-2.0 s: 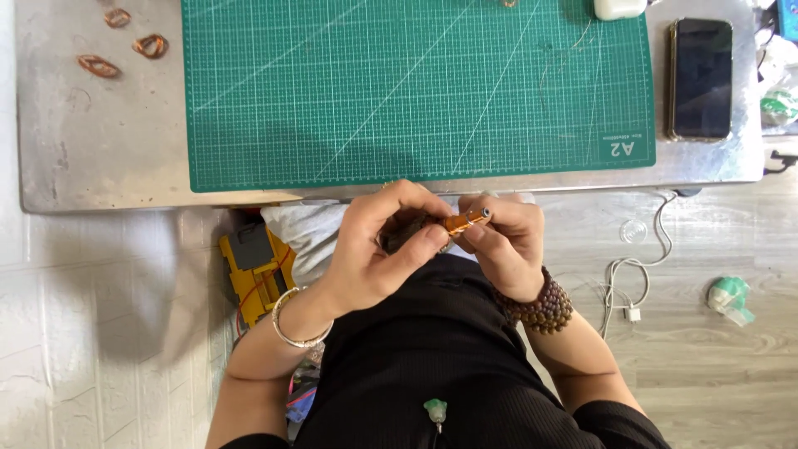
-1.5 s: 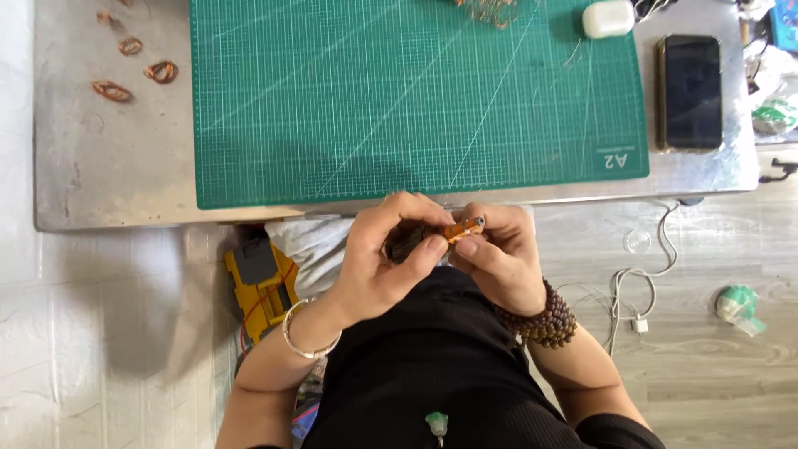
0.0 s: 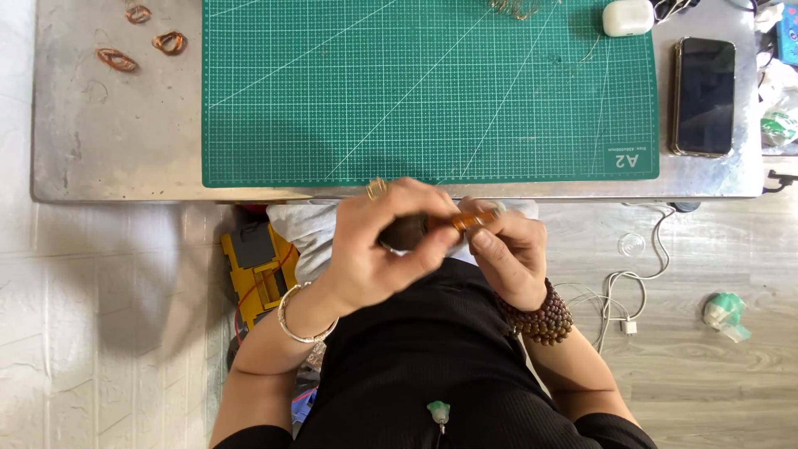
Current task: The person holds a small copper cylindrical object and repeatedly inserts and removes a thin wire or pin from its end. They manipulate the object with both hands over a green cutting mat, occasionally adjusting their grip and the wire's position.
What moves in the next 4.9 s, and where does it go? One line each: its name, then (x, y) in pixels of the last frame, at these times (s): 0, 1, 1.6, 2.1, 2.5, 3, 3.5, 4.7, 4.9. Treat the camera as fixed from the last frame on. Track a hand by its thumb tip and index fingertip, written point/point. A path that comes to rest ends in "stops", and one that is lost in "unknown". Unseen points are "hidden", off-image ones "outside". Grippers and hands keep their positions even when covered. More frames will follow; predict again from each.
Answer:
motor armature with copper-colored shaft: (439, 227) (438, 228) (451, 228) (435, 198) (443, 216) (457, 237) (450, 231) (441, 220) (432, 224)
thin copper wire strand: hidden hidden hidden hidden hidden hidden (485, 200) (496, 259) (498, 269)
left hand: (459, 235)/(453, 215) (468, 234)/(451, 214) (470, 242)/(458, 215) (448, 197)/(453, 186) (444, 208)/(458, 200) (476, 243)/(469, 219) (469, 229)/(466, 213) (461, 223)/(463, 198) (449, 232)/(458, 204)
right hand: (476, 236)/(477, 257) (484, 214)/(486, 235) (479, 227)/(478, 247) (484, 234)/(471, 217) (464, 208)/(465, 207) (484, 239)/(480, 231) (489, 198)/(487, 203) (498, 293)/(517, 304) (497, 286)/(520, 302)

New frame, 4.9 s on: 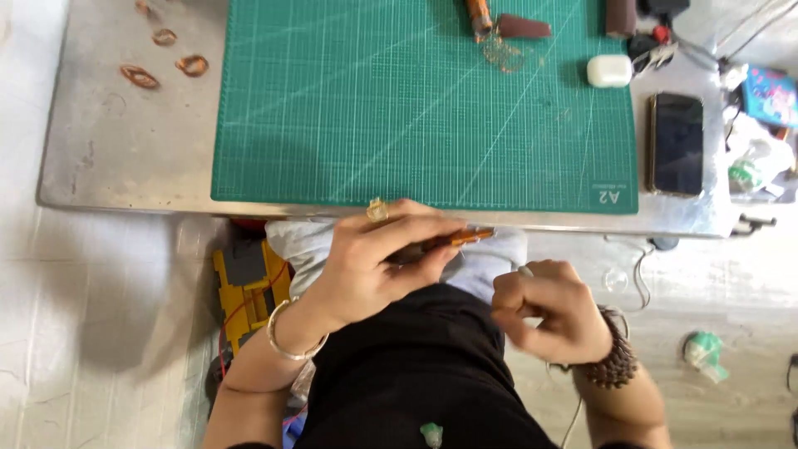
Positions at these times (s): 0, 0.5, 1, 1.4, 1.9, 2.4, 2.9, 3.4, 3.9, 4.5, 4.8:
motor armature with copper-colored shaft: (436, 243) (457, 286) (474, 305) (457, 294) (419, 210) (425, 202) (439, 219) (439, 262) (449, 267) (453, 269) (443, 262)
thin copper wire strand: (494, 289) (475, 219) (474, 234) (468, 252) (451, 235) (456, 243) (451, 255) (440, 245) (443, 251) (487, 227) (477, 228)
left hand: (452, 251)/(461, 225) (473, 295)/(476, 270) (489, 310)/(472, 291) (479, 307)/(473, 272) (438, 218)/(428, 192) (443, 220)/(430, 187) (447, 218)/(439, 209) (455, 260)/(430, 252) (450, 261)/(427, 274) (462, 269)/(449, 254) (450, 264)/(438, 255)
right hand: (493, 306)/(515, 322) (478, 168)/(487, 182) (467, 189)/(490, 209) (460, 225)/(475, 244) (457, 254)/(467, 273) (468, 279)/(482, 296) (465, 257)/(495, 266) (484, 243)/(481, 240) (469, 254)/(466, 240) (463, 257)/(511, 252) (460, 246)/(498, 242)

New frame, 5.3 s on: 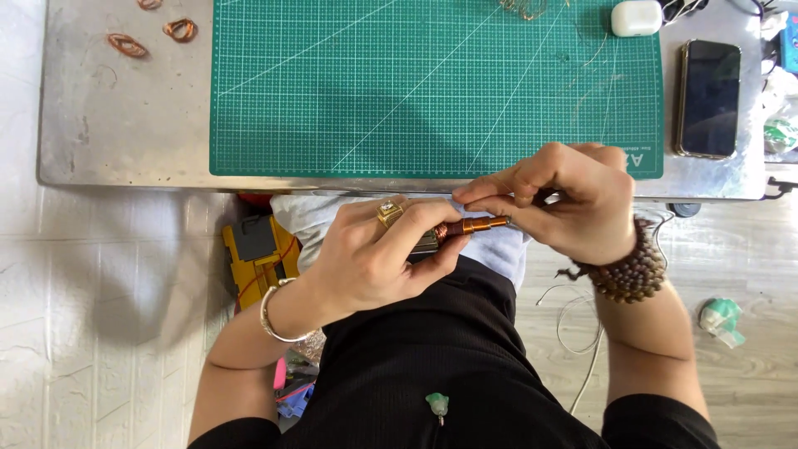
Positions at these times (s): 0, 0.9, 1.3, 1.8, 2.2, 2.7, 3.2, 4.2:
motor armature with copper-colored shaft: (441, 232) (435, 238) (408, 199) (433, 175) (441, 199) (445, 231) (455, 235) (437, 203)
thin copper wire strand: (459, 206) (471, 194) (475, 158) (469, 170) (461, 183) (465, 206) (472, 201) (445, 213)
left hand: (466, 234)/(452, 212) (458, 245)/(467, 224) (428, 208)/(438, 187) (445, 173)/(452, 158) (455, 202)/(462, 178) (457, 229)/(446, 220) (458, 232)/(449, 217) (444, 211)/(443, 190)
right hand: (480, 213)/(526, 210) (512, 154)/(523, 194) (595, 81)/(589, 92) (489, 165)/(486, 112) (475, 192)/(455, 185) (471, 214)/(464, 202) (462, 209)/(460, 203) (462, 223)/(457, 212)

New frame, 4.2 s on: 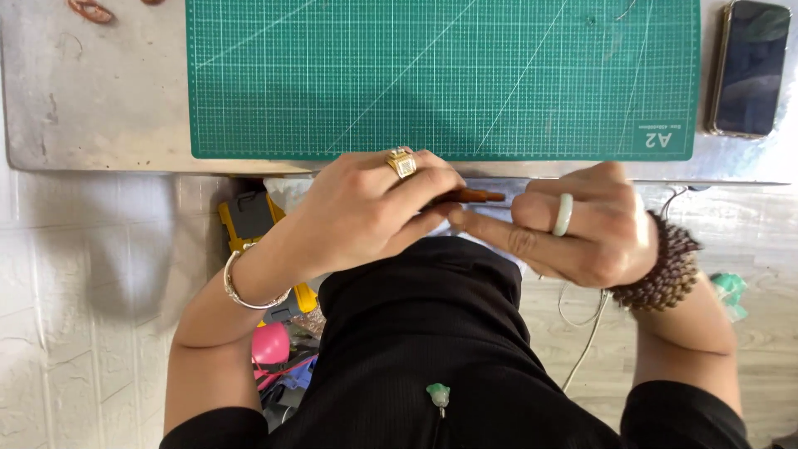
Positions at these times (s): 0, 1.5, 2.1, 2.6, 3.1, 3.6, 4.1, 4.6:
motor armature with copper-colored shaft: (441, 197) (440, 181) (470, 208) (486, 231) (490, 234) (468, 217) (475, 220) (484, 222)
thin copper wire strand: (450, 212) (469, 221) (479, 204) (490, 188) (481, 207) (459, 164) (461, 173) (460, 170)
left hand: (448, 206)/(448, 183) (463, 215)/(452, 161) (475, 213)/(464, 189) (494, 224)/(481, 214) (489, 227)/(483, 230) (497, 244)/(472, 199) (496, 238)/(479, 205) (504, 245)/(490, 201)
right hand: (469, 223)/(464, 212) (489, 229)/(493, 228) (502, 193)/(505, 195) (494, 182)/(512, 168) (486, 206)/(498, 205) (494, 215)/(484, 216) (511, 220)/(496, 219) (512, 218)/(518, 241)

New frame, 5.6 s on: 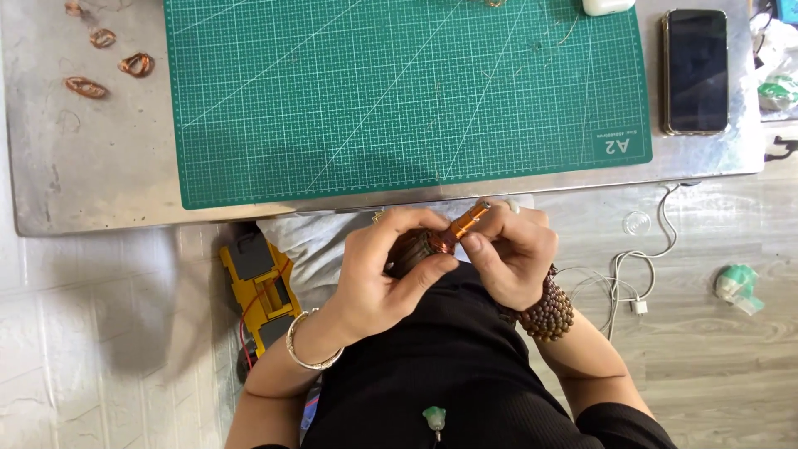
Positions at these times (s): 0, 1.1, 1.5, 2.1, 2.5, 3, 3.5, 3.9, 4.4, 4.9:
motor armature with copper-colored shaft: (443, 242) (430, 240) (418, 230) (450, 273) (449, 276) (471, 295) (471, 298) (468, 291) (449, 273) (435, 250)
thin copper wire strand: (436, 197) (421, 194) (435, 201) (461, 245) (462, 247) (460, 251) (460, 256) (449, 252) hidden hidden
left hand: (457, 258)/(442, 225) (430, 237)/(435, 223) (425, 235)/(424, 221) (461, 268)/(449, 257) (464, 271)/(452, 257) (464, 296)/(464, 293) (478, 300)/(464, 291) (482, 300)/(462, 286) (476, 298)/(456, 254) (458, 260)/(441, 234)
right hand: (465, 235)/(474, 254) (438, 233)/(466, 257) (453, 231)/(463, 256) (471, 248)/(475, 258) (473, 250)/(476, 261) (489, 285)/(480, 281) (484, 281)/(483, 279) (478, 276)/(479, 283) (481, 267)/(485, 278) (473, 245)/(481, 266)

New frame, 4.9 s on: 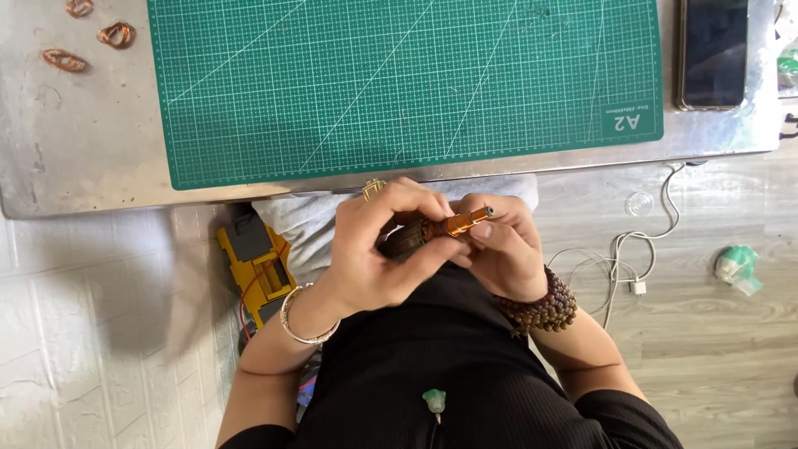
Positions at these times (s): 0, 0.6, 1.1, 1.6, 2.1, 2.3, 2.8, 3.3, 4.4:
motor armature with copper-colored shaft: (434, 231) (414, 183) (431, 210) (446, 247) (442, 247) (444, 246) (447, 238) (429, 209) (434, 202)
thin copper wire strand: hidden (442, 206) (445, 210) (449, 216) (446, 227) (444, 227) (403, 173) hidden hidden
left hand: (458, 241)/(440, 214) (429, 195)/(422, 159) (437, 213)/(423, 197) (453, 247)/(435, 226) (449, 240)/(436, 243) (456, 245)/(442, 238) (453, 239)/(450, 218) (431, 218)/(440, 194) (430, 191)/(453, 179)
right hand: (473, 225)/(481, 247) (460, 201)/(462, 207) (485, 199)/(461, 195) (458, 216)/(463, 203) (459, 225)/(460, 224) (463, 222)/(461, 227) (466, 227)/(463, 222) (452, 206)/(451, 214) (447, 196)/(459, 200)

